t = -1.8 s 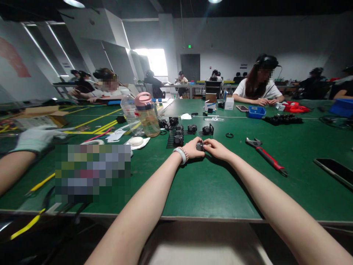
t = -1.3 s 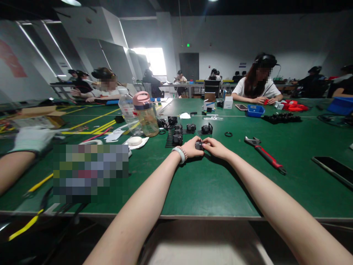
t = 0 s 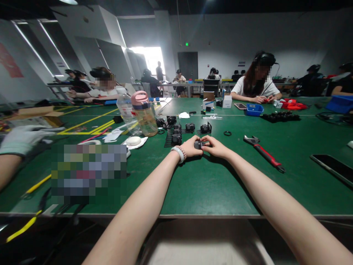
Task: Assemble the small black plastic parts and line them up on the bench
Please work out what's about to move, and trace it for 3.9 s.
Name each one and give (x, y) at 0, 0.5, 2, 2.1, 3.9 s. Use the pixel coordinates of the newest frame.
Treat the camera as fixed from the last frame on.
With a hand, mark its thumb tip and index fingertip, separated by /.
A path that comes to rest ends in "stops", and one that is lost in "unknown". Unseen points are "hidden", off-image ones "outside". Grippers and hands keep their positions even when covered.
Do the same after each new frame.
red-handled adjustable wrench: (264, 153) (264, 153) (268, 155) (268, 155) (213, 143)
left hand: (202, 153)/(201, 143) (202, 153)/(201, 143) (202, 153)/(201, 142) (201, 153)/(201, 142) (195, 139)/(203, 137)
right hand: (203, 149)/(200, 142) (202, 147)/(200, 143) (246, 137)/(250, 140) (248, 138)/(253, 141) (216, 145)/(215, 139)

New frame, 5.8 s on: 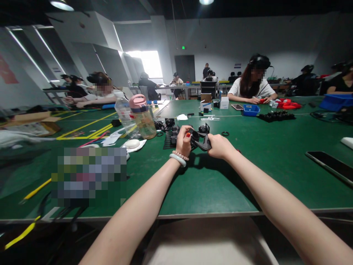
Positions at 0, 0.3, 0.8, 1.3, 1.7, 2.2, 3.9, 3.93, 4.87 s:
left hand: (190, 133)/(193, 132) (192, 137)/(192, 131) (194, 141)/(190, 129) (197, 144)/(189, 129) (198, 145)/(188, 129) (198, 149)/(189, 130) (186, 130)/(196, 137) (186, 130)/(196, 137) unknown

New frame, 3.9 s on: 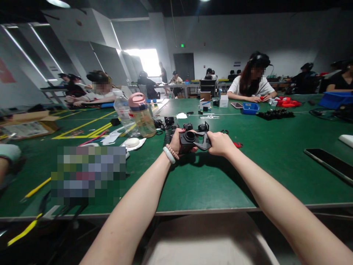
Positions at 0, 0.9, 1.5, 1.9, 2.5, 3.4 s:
right hand: (212, 146)/(209, 140) (209, 147)/(208, 142) (209, 148)/(208, 143) (208, 148)/(207, 143) (207, 148)/(206, 144) (207, 150)/(205, 146)

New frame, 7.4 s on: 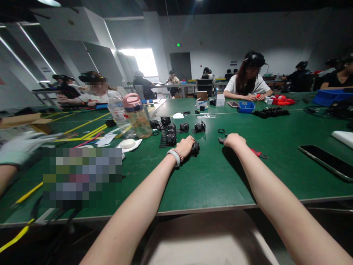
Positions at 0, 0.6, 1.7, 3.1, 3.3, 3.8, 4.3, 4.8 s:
red-handled adjustable wrench: (249, 149) (241, 149) stops
left hand: (193, 141)/(195, 145) (193, 142)/(196, 144) (195, 144)/(195, 146) (193, 149)/(195, 143) stops
right hand: (224, 143)/(229, 142) (207, 147)/(203, 140) (199, 151)/(198, 146) stops

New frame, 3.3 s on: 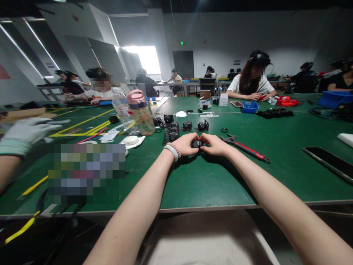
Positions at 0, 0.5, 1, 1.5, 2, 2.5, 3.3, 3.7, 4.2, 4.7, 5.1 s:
right hand: (203, 149)/(200, 144) (203, 148)/(200, 144) (203, 148)/(200, 144) (203, 147)/(201, 144) (202, 147)/(200, 144) (202, 147)/(200, 144) (202, 148)/(200, 144) (203, 150)/(200, 143) (203, 149)/(200, 143) (203, 149)/(200, 143) (202, 154)/(197, 137)

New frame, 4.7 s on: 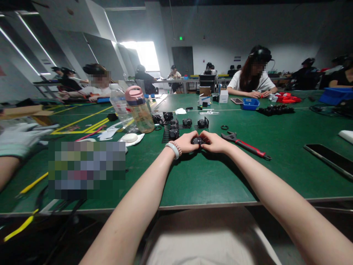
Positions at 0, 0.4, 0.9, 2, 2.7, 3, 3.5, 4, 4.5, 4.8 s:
small black camera-like plastic part: (197, 141) (199, 141) (201, 142) (207, 142) (199, 138) (198, 136) (197, 132) stops
left hand: (199, 146)/(199, 141) (200, 147)/(199, 140) (205, 149)/(200, 141) (211, 148)/(204, 141) (205, 150)/(202, 132) (203, 148)/(201, 129) (204, 141)/(198, 125) stops
right hand: (203, 147)/(200, 141) (201, 151)/(196, 134) (207, 149)/(198, 138) (215, 147)/(203, 139) (199, 144)/(199, 133) (197, 143)/(199, 128) (197, 138)/(198, 125) (199, 135)/(197, 127) (199, 135)/(197, 127) (199, 136)/(198, 124)

